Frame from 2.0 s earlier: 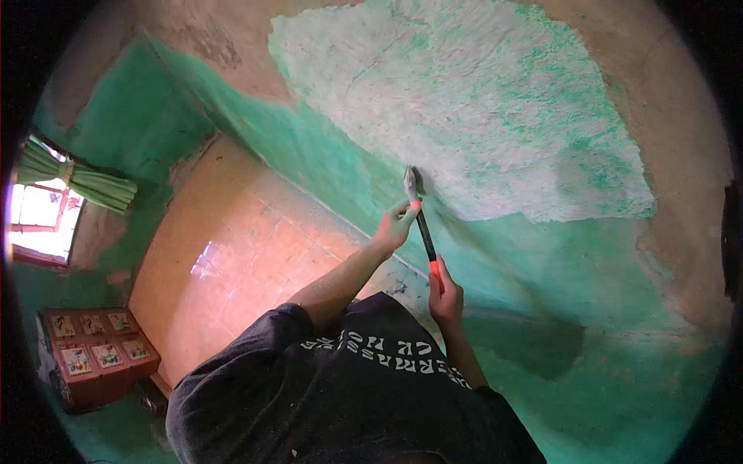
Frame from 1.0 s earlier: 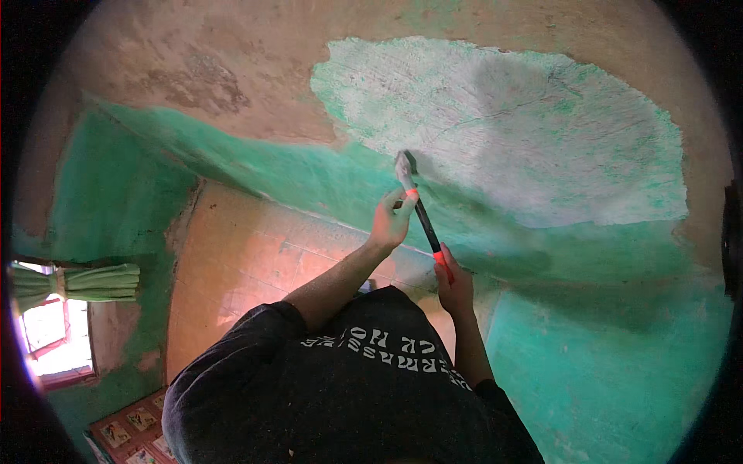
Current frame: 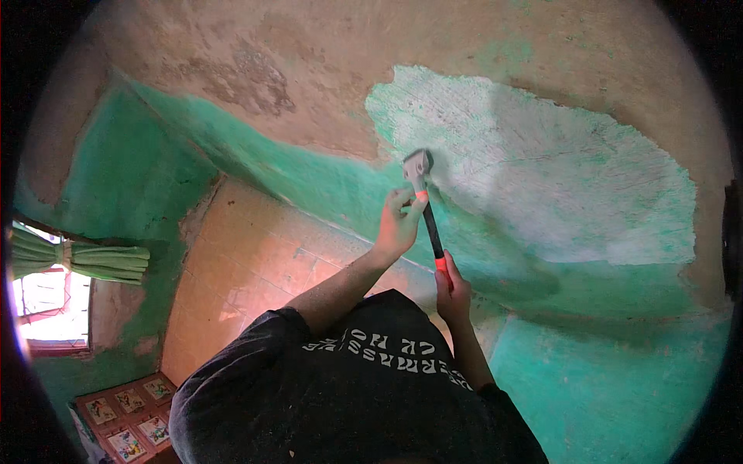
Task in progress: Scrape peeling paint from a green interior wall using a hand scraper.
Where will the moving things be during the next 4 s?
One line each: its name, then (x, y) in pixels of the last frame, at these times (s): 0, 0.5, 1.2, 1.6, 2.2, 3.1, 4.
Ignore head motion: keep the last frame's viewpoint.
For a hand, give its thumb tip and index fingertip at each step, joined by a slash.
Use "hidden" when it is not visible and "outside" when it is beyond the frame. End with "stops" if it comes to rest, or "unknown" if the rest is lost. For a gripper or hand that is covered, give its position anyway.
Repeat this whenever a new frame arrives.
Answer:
orange and black hand scraper: (430, 217) (411, 190) (446, 255) (471, 289) (429, 263) (330, 160) (282, 48)
left hand: (424, 198)/(421, 193) (407, 164)/(407, 160) (447, 236)/(444, 231) (477, 267)/(473, 262) (432, 243)/(436, 236) (318, 138)/(326, 136) (288, 9)/(299, 4)
right hand: (438, 272)/(447, 250) (420, 253)/(430, 227) (445, 306)/(452, 286) (460, 334)/(472, 317) (410, 313)/(430, 297) (332, 224)/(350, 198) (260, 122)/(286, 95)

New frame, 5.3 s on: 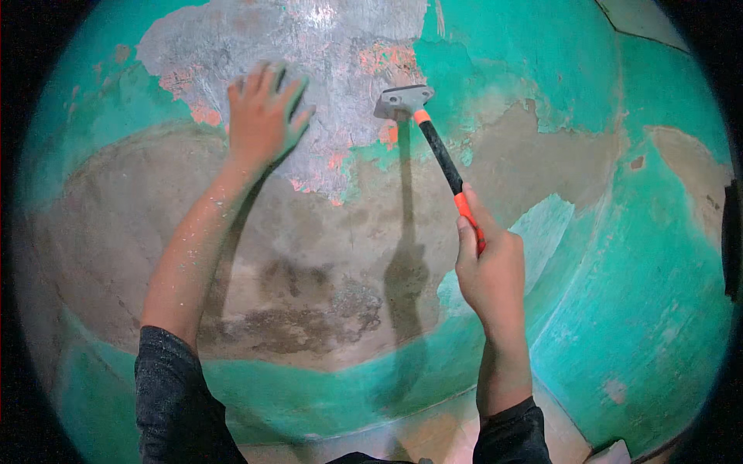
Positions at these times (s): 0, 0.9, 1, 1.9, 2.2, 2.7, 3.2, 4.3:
orange and black hand scraper: (445, 162) (447, 148) (445, 131) (473, 102) (482, 92) (456, 98) (429, 92) (430, 80)
right hand: (466, 223)/(467, 194) (474, 206)/(475, 174) (466, 191)/(468, 160) (495, 157)/(496, 133) (501, 145)/(502, 120) (477, 151)/(475, 123) (447, 147)/(450, 120) (448, 129)/(455, 111)

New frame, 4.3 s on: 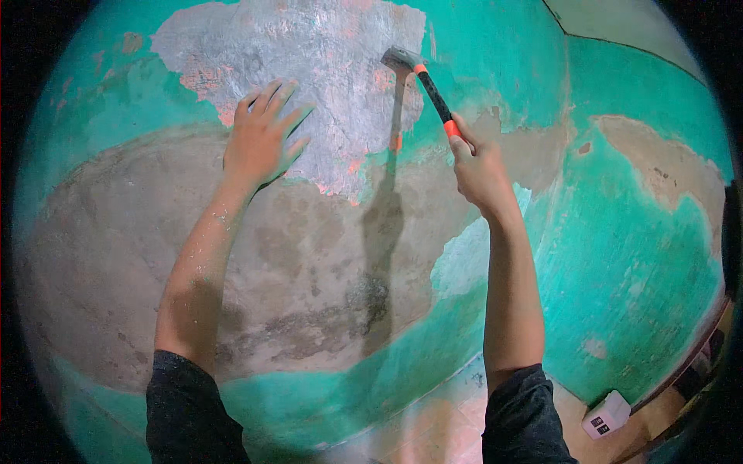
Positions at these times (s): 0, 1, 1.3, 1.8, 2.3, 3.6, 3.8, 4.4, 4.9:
orange and black hand scraper: (438, 100) (445, 95) (449, 89) (456, 81) (454, 90) (457, 86) (461, 83) (460, 71) (457, 84)
right hand: (454, 139)/(454, 124) (463, 129)/(463, 113) (469, 119)/(468, 104) (476, 112)/(475, 98) (476, 122)/(471, 102) (485, 117)/(477, 98) (487, 112)/(479, 97) (483, 101)/(478, 85) (483, 116)/(475, 98)

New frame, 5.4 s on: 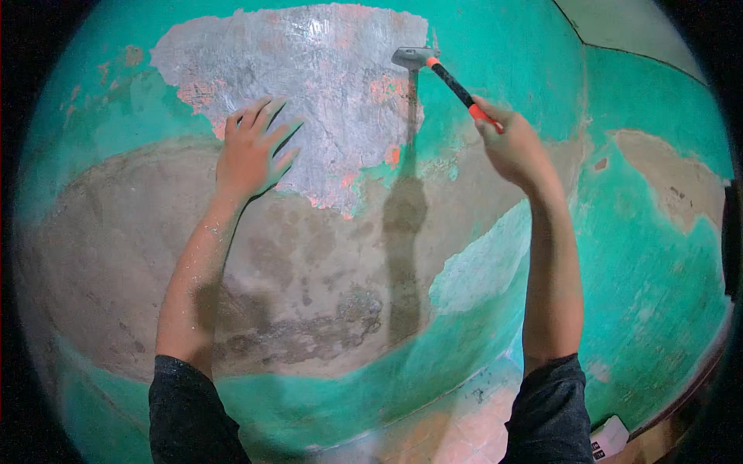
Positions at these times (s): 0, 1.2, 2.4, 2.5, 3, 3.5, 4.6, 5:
orange and black hand scraper: (457, 89) (461, 82) (466, 78) (465, 82) (468, 79) (465, 73) (463, 67) (464, 58)
right hand: (484, 123)/(480, 104) (490, 113)/(485, 97) (491, 108)/(484, 92) (493, 109)/(485, 91) (494, 107)/(489, 87) (488, 97)/(480, 79) (493, 86)/(486, 69) (490, 82)/(482, 67)

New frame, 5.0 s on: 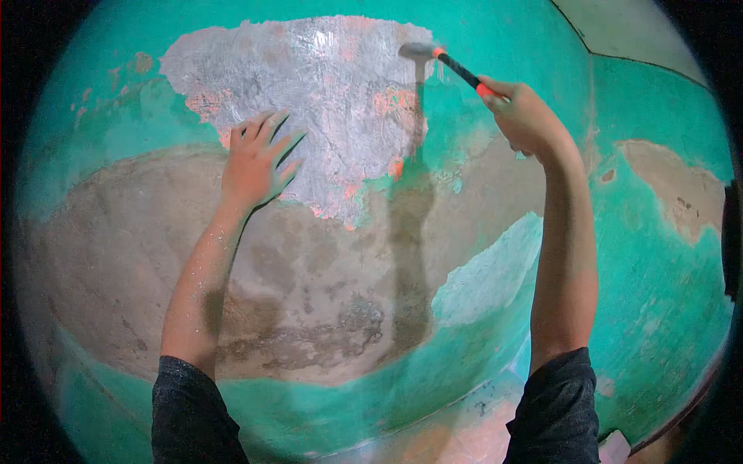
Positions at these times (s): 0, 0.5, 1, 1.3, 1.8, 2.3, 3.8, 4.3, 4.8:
orange and black hand scraper: (462, 72) (464, 75) (460, 74) (461, 62) (461, 64) (457, 60) (429, 116) (381, 285) (366, 277)
left hand: (293, 161)/(302, 132) (293, 163)/(302, 132) (293, 161)/(301, 132) (292, 162)/(300, 132) (293, 161)/(301, 130) (293, 161)/(300, 132) (291, 161)/(295, 133) (297, 176)/(303, 148) (301, 194)/(308, 167)
right hand: (487, 96)/(481, 81) (487, 95)/(485, 83) (487, 92)/(480, 78) (484, 85)/(478, 73) (485, 92)/(479, 75) (478, 88)/(475, 71) (455, 162)/(452, 133) (395, 339)/(402, 309) (377, 335)/(385, 308)

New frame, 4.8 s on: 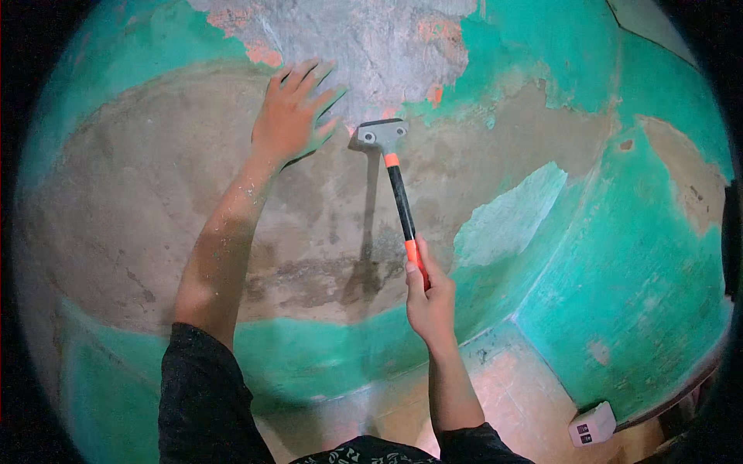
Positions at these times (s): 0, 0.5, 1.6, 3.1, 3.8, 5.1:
orange and black hand scraper: (402, 202) (395, 200) (390, 213) (406, 203) (405, 207) (398, 218)
left hand: (332, 114)/(343, 85) (359, 160)/(358, 130) (376, 156)/(397, 160) (381, 149)/(402, 154) (383, 151)/(403, 159) (380, 158)/(399, 164)
right hand: (412, 265)/(420, 236) (402, 263)/(412, 232) (397, 282)/(408, 249) (412, 277)/(424, 245) (413, 275)/(426, 244) (405, 281)/(413, 255)

